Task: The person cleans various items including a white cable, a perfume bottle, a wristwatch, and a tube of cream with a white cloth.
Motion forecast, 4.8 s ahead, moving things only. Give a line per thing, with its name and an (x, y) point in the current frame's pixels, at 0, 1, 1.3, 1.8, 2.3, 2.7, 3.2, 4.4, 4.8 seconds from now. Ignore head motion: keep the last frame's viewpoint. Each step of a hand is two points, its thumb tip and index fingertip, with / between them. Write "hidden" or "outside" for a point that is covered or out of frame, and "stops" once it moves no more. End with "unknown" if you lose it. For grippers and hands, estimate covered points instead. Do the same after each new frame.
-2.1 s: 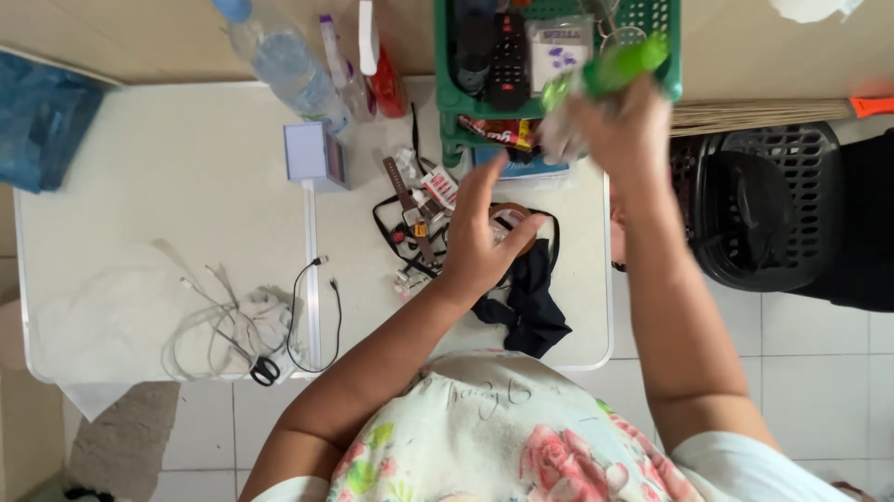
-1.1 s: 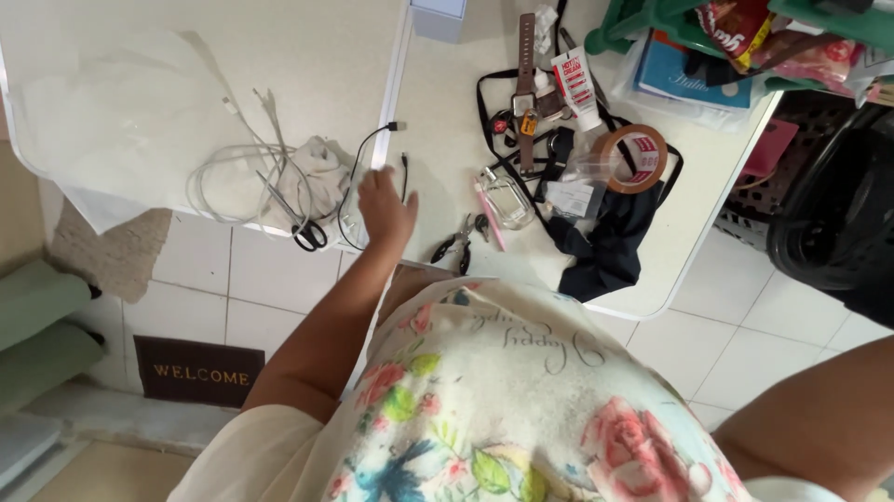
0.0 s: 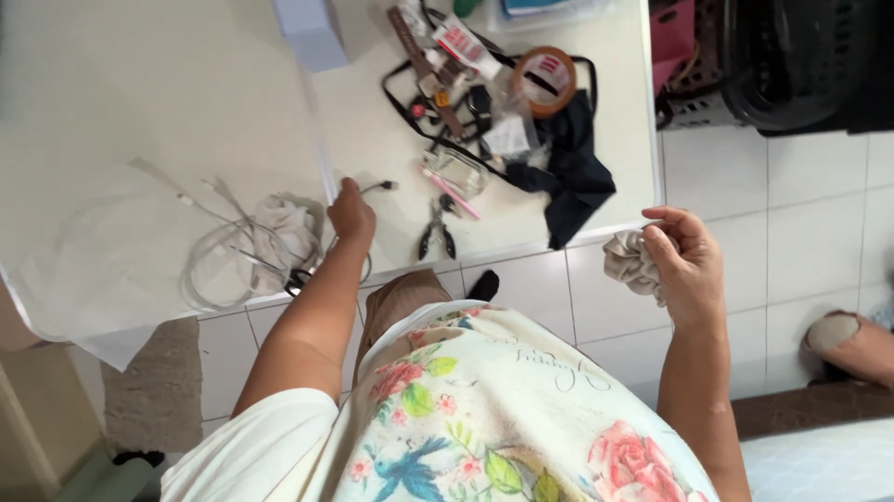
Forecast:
crumpled white cloth: (631, 261) (552, 248) (565, 251) (553, 301) (528, 272) (540, 231) hidden (479, 280) (470, 285)
black USB cable: (366, 209) (589, 228) (580, 300) (517, 260) (476, 255) (441, 240) (471, 182) (464, 242) (463, 249)
coiled white cable: (228, 258) (228, 258) (228, 258) (228, 258) (228, 258) (228, 258) (228, 258) (228, 258) (240, 238)
left hand: (355, 199)/(355, 187) (542, 261)/(554, 219) (563, 244)/(559, 223) (467, 193)/(481, 196) (380, 179)/(401, 180) (342, 171)/(361, 168) (431, 173)/(441, 176) (249, 251)/(197, 249) (239, 232)/(224, 235)
right hand: (650, 231)/(648, 215) (554, 230)/(549, 223) (543, 254)/(561, 230) (541, 307)/(537, 274) (526, 280)/(518, 251) (528, 220)/(524, 209) (500, 187)/(505, 174) (471, 251)/(471, 260) (465, 258)/(465, 264)

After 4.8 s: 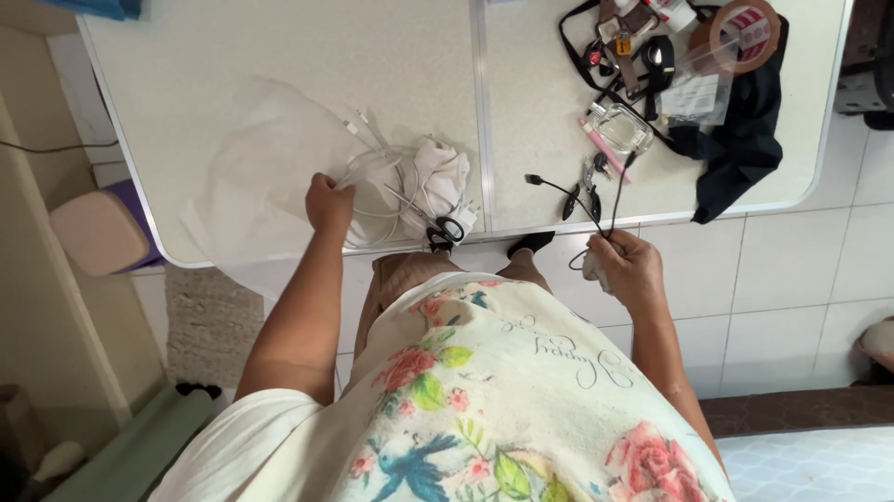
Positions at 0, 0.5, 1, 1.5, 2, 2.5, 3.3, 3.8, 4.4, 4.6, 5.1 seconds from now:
crumpled white cloth: (595, 268) (585, 268) (564, 251) (634, 257) (724, 298) (760, 312) (862, 239) outside (865, 228) (865, 197) (799, 151)
black USB cable: (598, 230) (590, 229) (582, 202) (658, 216) (751, 267) (797, 264) (806, 248) hidden hidden hidden (757, 132)
coiled white cable: (370, 192) (387, 109) (635, 143) (793, 244) outside outside outside outside outside outside outside
left hand: (348, 187)/(334, 188) (340, 75)/(329, 90) (432, 55)/(466, 84) (578, 154)/(565, 164) (709, 250)/(650, 224) (749, 273)/(696, 221) (785, 224)/(802, 217) (859, 180)/(829, 174) (784, 107)/(780, 143) (780, 115)/(780, 137) (758, 133)/(764, 136)
right hand: (595, 239)/(590, 245) (586, 239)/(579, 245) (573, 211)/(560, 218) (655, 215)/(631, 218) (786, 262)/(738, 264) (777, 272)/(766, 268) (800, 264)/(797, 251) outside outside/(837, 149) outside/(858, 128) (873, 95)/(818, 95)

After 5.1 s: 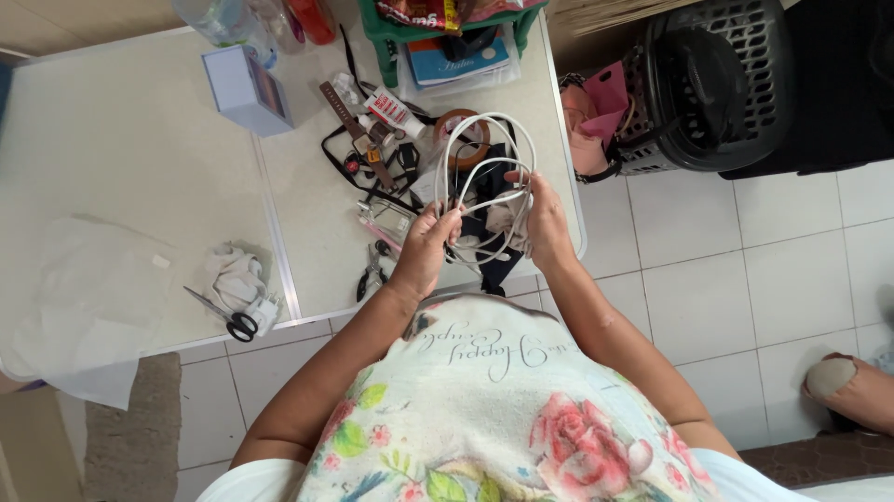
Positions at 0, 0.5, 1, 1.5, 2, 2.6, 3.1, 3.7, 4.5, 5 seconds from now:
crumpled white cloth: (506, 223) (509, 220) (490, 205) (530, 199) (571, 192) (541, 233) (545, 229) (542, 228) (543, 236) (546, 234)
black USB cable: (461, 212) (457, 226) (494, 209) (529, 193) (561, 179) hidden hidden hidden hidden hidden
coiled white cable: (485, 185) (475, 180) (479, 177) (494, 174) (534, 186) (504, 222) (511, 225) (510, 225) stops
white folding table: (267, 181) (267, 181) (267, 181) (267, 181) (267, 181) (267, 181) (296, 206) (305, 206) (309, 204) (313, 205)
left hand: (456, 213)/(464, 215) (424, 179)/(427, 183) (472, 209)/(456, 198) (499, 230)/(506, 207) (545, 223)/(541, 208) (533, 238)/(528, 226) (541, 236)/(535, 223) (538, 234)/(532, 219) (537, 243)/(532, 229) (538, 241)/(535, 228)
right hand: (536, 174)/(508, 178) (509, 186)/(508, 197) (502, 174)/(496, 192) (501, 177)/(514, 185) (566, 186)/(566, 180) (596, 165)/(618, 146) (567, 180)/(568, 182) (595, 160)/(578, 176) (611, 163)/(588, 178) (618, 163)/(594, 177)

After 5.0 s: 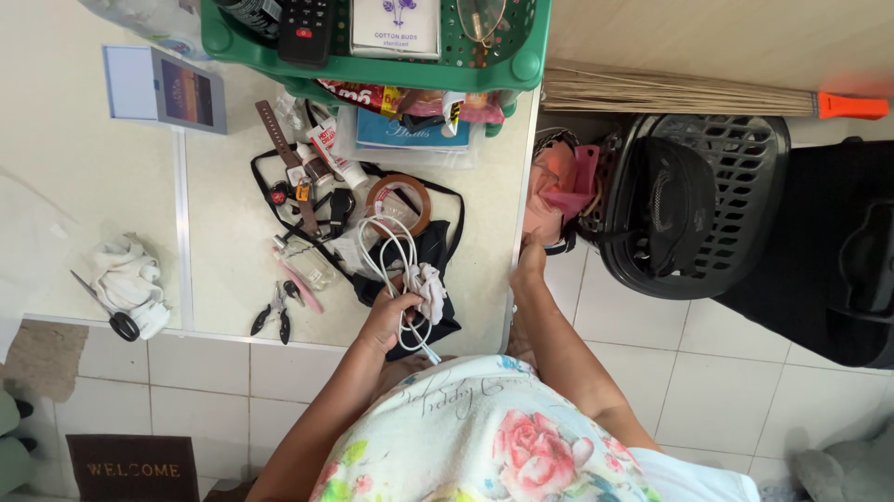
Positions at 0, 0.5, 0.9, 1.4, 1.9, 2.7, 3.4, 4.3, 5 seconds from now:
crumpled white cloth: (429, 291) (430, 291) (433, 292) (413, 295) (359, 294) (343, 334) (287, 306) (326, 217) hidden
black USB cable: hidden hidden hidden hidden (348, 248) (311, 309) (260, 279) hidden hidden
coiled white cable: (395, 279) (397, 277) (400, 281) (375, 281) (316, 274) (292, 325) (234, 293) (230, 217) (271, 196)
white folding table: (182, 188) (178, 190) (179, 187) (174, 184) (167, 198) (186, 210) (187, 193) (124, 219) (124, 219)
left hand: (418, 297)/(421, 281) (420, 297)/(424, 279) (421, 300)/(425, 281) (397, 305)/(405, 278) (343, 301)/(349, 278) (326, 343)/(326, 322) (268, 315)/(274, 291) (244, 236)/(248, 228) (270, 235)/(289, 226)
right hand: (542, 227)/(514, 233) (548, 226)/(517, 231) (555, 225)/(530, 226) (556, 218)/(526, 222) (522, 269)/(544, 262) (522, 290)/(540, 281) (524, 302)/(542, 294) (313, 232)/(329, 205) (274, 259)/(298, 212)

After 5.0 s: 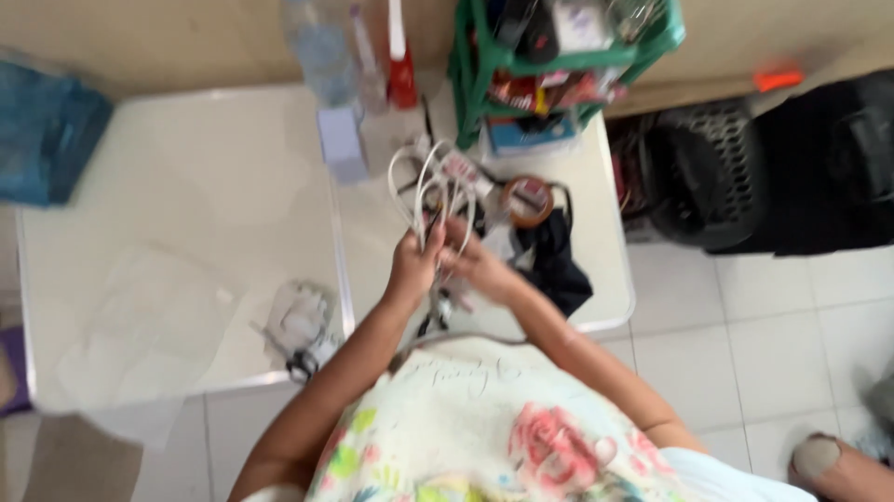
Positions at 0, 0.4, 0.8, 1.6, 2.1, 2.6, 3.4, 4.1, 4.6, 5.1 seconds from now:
black USB cable: hidden (447, 232) (451, 245) (415, 246) (399, 251) (380, 244) (485, 196) hidden hidden hidden
coiled white cable: (430, 206) (445, 224) (452, 242) (417, 247) (409, 263) (385, 238) (488, 196) (473, 167) (492, 164) (476, 143)
left hand: (439, 233)/(443, 232) (458, 246)/(462, 248) (476, 286)/(472, 261) (439, 272)/(436, 259) (435, 302)/(424, 258) (417, 256)/(414, 259) (508, 211)/(495, 219) (477, 159)/(489, 178) (488, 149)/(492, 164) (469, 217)/(458, 214)
right hand: (443, 254)/(443, 224) (471, 244)/(457, 226) (455, 257)/(446, 247) (427, 262)/(424, 247) (398, 270)/(411, 241) (407, 321)/(414, 251) (491, 253)/(488, 234) (505, 211)/(492, 208) (497, 193)/(499, 186) (470, 155)/(486, 142)

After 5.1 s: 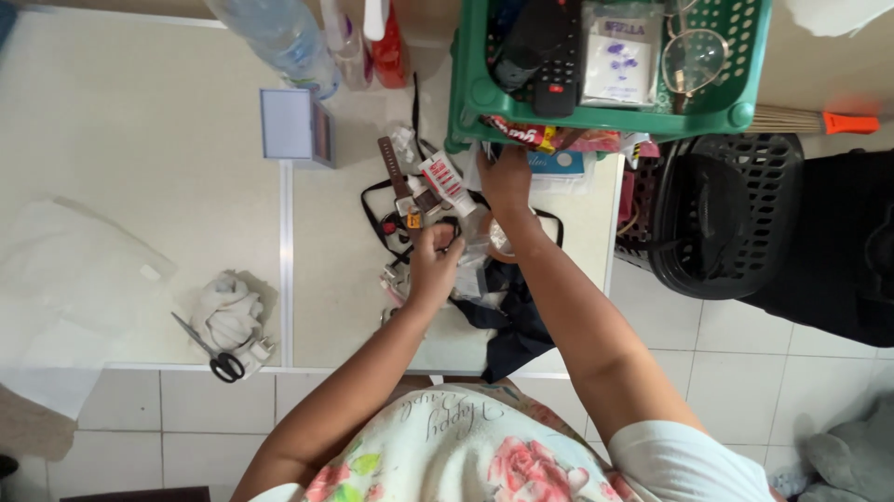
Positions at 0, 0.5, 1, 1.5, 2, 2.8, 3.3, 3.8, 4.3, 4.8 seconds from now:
coiled white cable: (490, 151) (476, 157) (469, 172) (469, 172) hidden hidden hidden hidden hidden hidden
black-handled scissors: (214, 356) (214, 356) (214, 356) (214, 356) (200, 351) (255, 332) (271, 327) (289, 315) (362, 338) (434, 381)
left hand: (460, 240)/(449, 230) (443, 273)/(438, 268) (420, 289)/(391, 258) (308, 343)/(274, 332) (244, 353)/(199, 347) (269, 336)/(273, 326) (283, 337)/(285, 327) (299, 317)/(301, 309) (363, 338)/(366, 331) (429, 384)/(432, 375)
right hand: (480, 154)/(504, 141) (469, 162)/(499, 136) (427, 289)/(436, 247) (378, 319)/(379, 277) (410, 314)/(406, 285) (471, 351)/(483, 336) (436, 435)/(434, 419) outside outside outside

